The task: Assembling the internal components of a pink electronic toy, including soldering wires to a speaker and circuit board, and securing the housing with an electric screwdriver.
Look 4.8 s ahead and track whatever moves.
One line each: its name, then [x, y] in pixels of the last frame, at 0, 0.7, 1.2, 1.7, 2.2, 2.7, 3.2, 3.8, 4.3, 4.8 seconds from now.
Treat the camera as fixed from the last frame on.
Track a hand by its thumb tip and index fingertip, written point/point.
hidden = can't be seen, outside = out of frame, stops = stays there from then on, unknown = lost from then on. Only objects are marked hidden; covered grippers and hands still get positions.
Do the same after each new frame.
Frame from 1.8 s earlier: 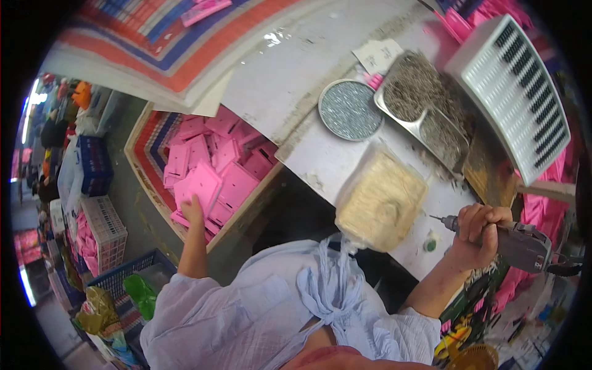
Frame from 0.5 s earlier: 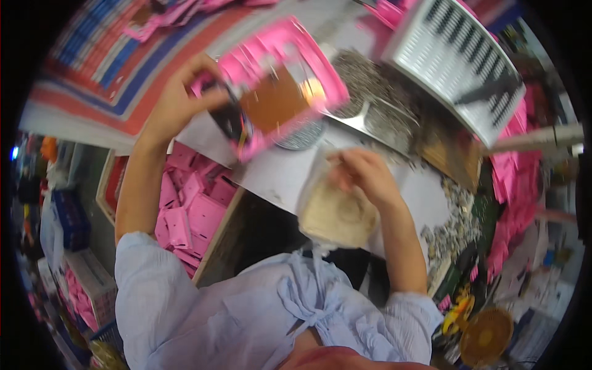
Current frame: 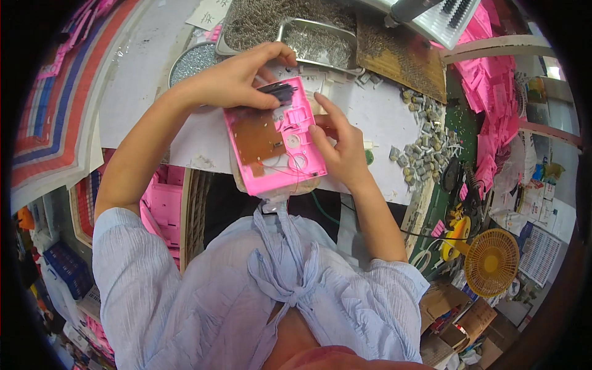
pink toy housing with circuit board: [275, 136] [284, 139] [281, 139] [283, 139] [280, 139] [289, 139] [284, 137] [285, 137] [280, 139] [286, 134]
white plastic button with stem: hidden hidden [363, 144] [363, 144] [363, 144] [363, 144] [363, 144] [363, 144] [370, 129] [375, 116]
left hand: [274, 106]/[292, 66] [282, 185]/[294, 162] [272, 208]/[279, 202] [251, 216]/[249, 212] [249, 195]/[247, 185] [253, 191]/[252, 181] [246, 188]/[245, 180] [244, 188]/[247, 178] [241, 190]/[248, 176] [331, 57]/[329, 54]
right hand: [309, 131]/[308, 106] [322, 153]/[322, 139] [293, 186]/[288, 171] [257, 192]/[256, 176] [289, 142]/[293, 133] outside [310, 5]/outside [303, 173]/[300, 163] [362, 142]/[361, 130] [372, 120]/[374, 113]

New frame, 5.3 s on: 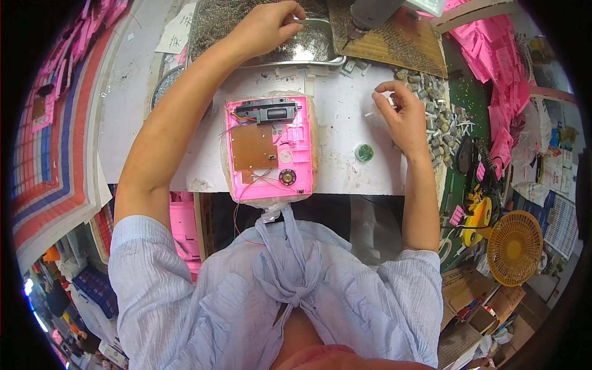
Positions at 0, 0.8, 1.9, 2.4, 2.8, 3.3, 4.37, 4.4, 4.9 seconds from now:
white plastic button with stem: [381, 105] [309, 87] [316, 58] [310, 100] [304, 147] [294, 170] [359, 170] stops
small metal spring: [300, 19] [293, 63] [296, 23] [292, 67] [289, 113] [285, 176] [341, 162] stops
left hand: [299, 27]/[297, 18] [280, 57]/[288, 60] [292, 18]/[294, 29] [289, 16]/[273, 30] [280, 165]/[265, 161] [275, 174]/[283, 169] [300, 148]/[298, 140] [301, 149]/[298, 141] [299, 142]/[288, 137]
right hand: [373, 96]/[381, 99] [298, 62]/[302, 59] [309, 30]/[309, 43] [304, 43]/[310, 38] [311, 121]/[312, 115] [288, 160]/[290, 148] [359, 183]/[354, 160] stops

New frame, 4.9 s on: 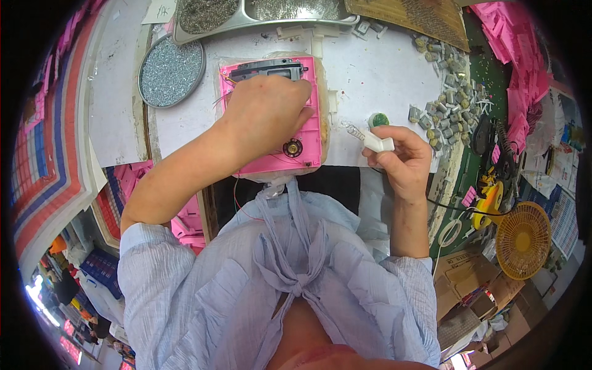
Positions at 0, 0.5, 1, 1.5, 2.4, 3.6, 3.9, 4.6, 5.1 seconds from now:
white plastic button with stem: [376, 142] [327, 126] [299, 122] [294, 124] hidden hidden hidden hidden hidden
small metal spring: [354, 131] [305, 124] [285, 123] hidden hidden hidden hidden hidden hidden
grey plastic button with stem: hidden hidden hidden hidden [374, 83] [426, 94] [434, 105] [403, 122] [379, 121]
left hand: [306, 109]/[293, 103] [278, 109]/[274, 102] [280, 112]/[275, 106] [278, 113]/[274, 108] [342, 83]/[341, 74] [398, 15]/[391, 7] [396, 13]/[387, 5] [408, 3]/outside [358, 80]/[363, 75]
right hand: [376, 157]/[373, 130] [337, 137]/[338, 120] [321, 129]/[310, 113] [314, 137]/[307, 124] [373, 93]/[373, 74] [426, 105]/[425, 81] [432, 116]/[432, 91] [398, 134]/[401, 113] [384, 129]/[378, 110]

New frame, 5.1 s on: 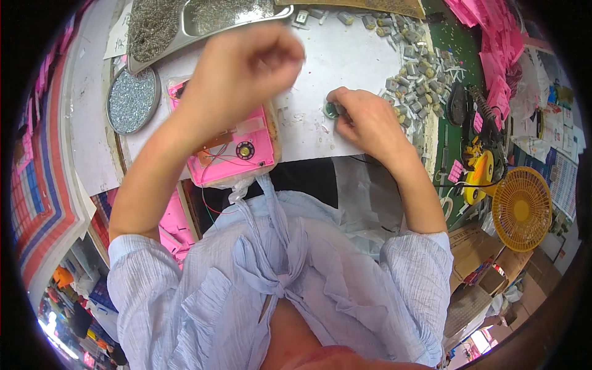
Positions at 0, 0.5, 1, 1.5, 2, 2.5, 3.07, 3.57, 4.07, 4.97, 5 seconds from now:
pink toy housing with circuit board: [225, 135] [225, 135] [225, 135] [225, 135] [225, 135] [225, 135] [226, 123] [223, 126] stops
grey plastic button with stem: [337, 108] [276, 132] [265, 141] [245, 147] [251, 150] [284, 92] [252, 101] hidden hidden hidden hidden
left hand: [289, 70]/[294, 64] [260, 149]/[257, 127] [250, 153]/[243, 140] [235, 157]/[228, 150] [239, 159]/[229, 151] [248, 132]/[249, 120] [198, 124]/[184, 97] [197, 128]/[192, 122] [193, 131]/[185, 127] [220, 117]/[220, 98] [225, 113]/[227, 95]
right hand: [343, 115]/[333, 96] [277, 150]/[266, 115] [264, 155]/[254, 120] [258, 160]/[241, 146] [265, 157]/[249, 149] [285, 110]/[284, 89] [262, 106]/[258, 90] [211, 111]/[198, 105] [213, 113]/[203, 108] [238, 105]/[234, 96] [241, 105]/[238, 96]

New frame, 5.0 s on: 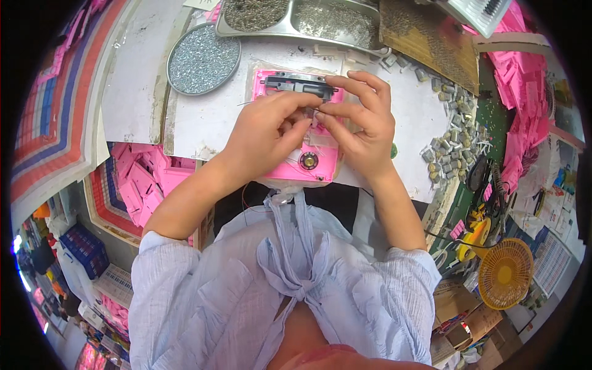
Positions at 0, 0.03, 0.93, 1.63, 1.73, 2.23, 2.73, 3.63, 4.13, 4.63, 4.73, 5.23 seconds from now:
black soldering iron: hidden hidden hidden [501, 225] [493, 233] [360, 119] [380, 136] [380, 182] [384, 180] [387, 179] [387, 178] [382, 173]
left hand: [302, 119]/[310, 102] [308, 118]/[316, 103] [308, 114]/[311, 107] [313, 120]/[315, 111] [313, 121]/[314, 112] [318, 117]/[315, 112] [319, 120]/[319, 113] [317, 123]/[318, 116] [318, 124]/[318, 116] [320, 121]/[320, 113] [321, 120]/[321, 111] [324, 116]/[321, 111]
right hand: [321, 116]/[323, 108] [324, 117]/[327, 108] [434, 157]/[445, 147] [504, 244]/[504, 235] [493, 248]/[497, 242] [329, 119]/[349, 85] [352, 128]/[374, 106] [362, 176]/[376, 164] [366, 176]/[381, 161] [370, 174]/[385, 161] [370, 173]/[385, 160] [365, 168]/[380, 155]

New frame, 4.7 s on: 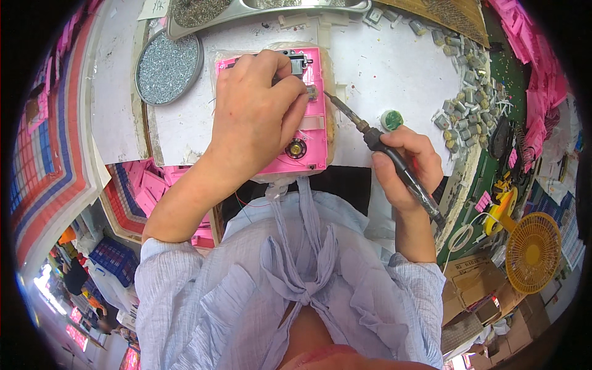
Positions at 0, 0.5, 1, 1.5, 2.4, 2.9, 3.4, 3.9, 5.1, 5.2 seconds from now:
black soldering iron: [390, 157] [383, 151] [380, 152] [377, 154] [390, 155] [395, 155] [397, 150] [362, 99] [357, 140] [355, 138]
left hand: [300, 99]/[297, 90] [302, 94]/[297, 90] [305, 94]/[299, 90] [305, 93]/[299, 88] [305, 94]/[299, 88] [305, 96]/[297, 91] [232, 111]/[222, 90] [264, 83]/[259, 77] [265, 94]/[256, 90] [265, 94]/[256, 89]
right hand: [370, 152]/[385, 135] [362, 147]/[377, 130] [358, 148]/[369, 130] [358, 147]/[367, 133] [371, 147]/[384, 133] [375, 147]/[389, 134] [378, 144]/[393, 130] [324, 110]/[332, 64] [336, 135]/[341, 114] [333, 136]/[339, 115]

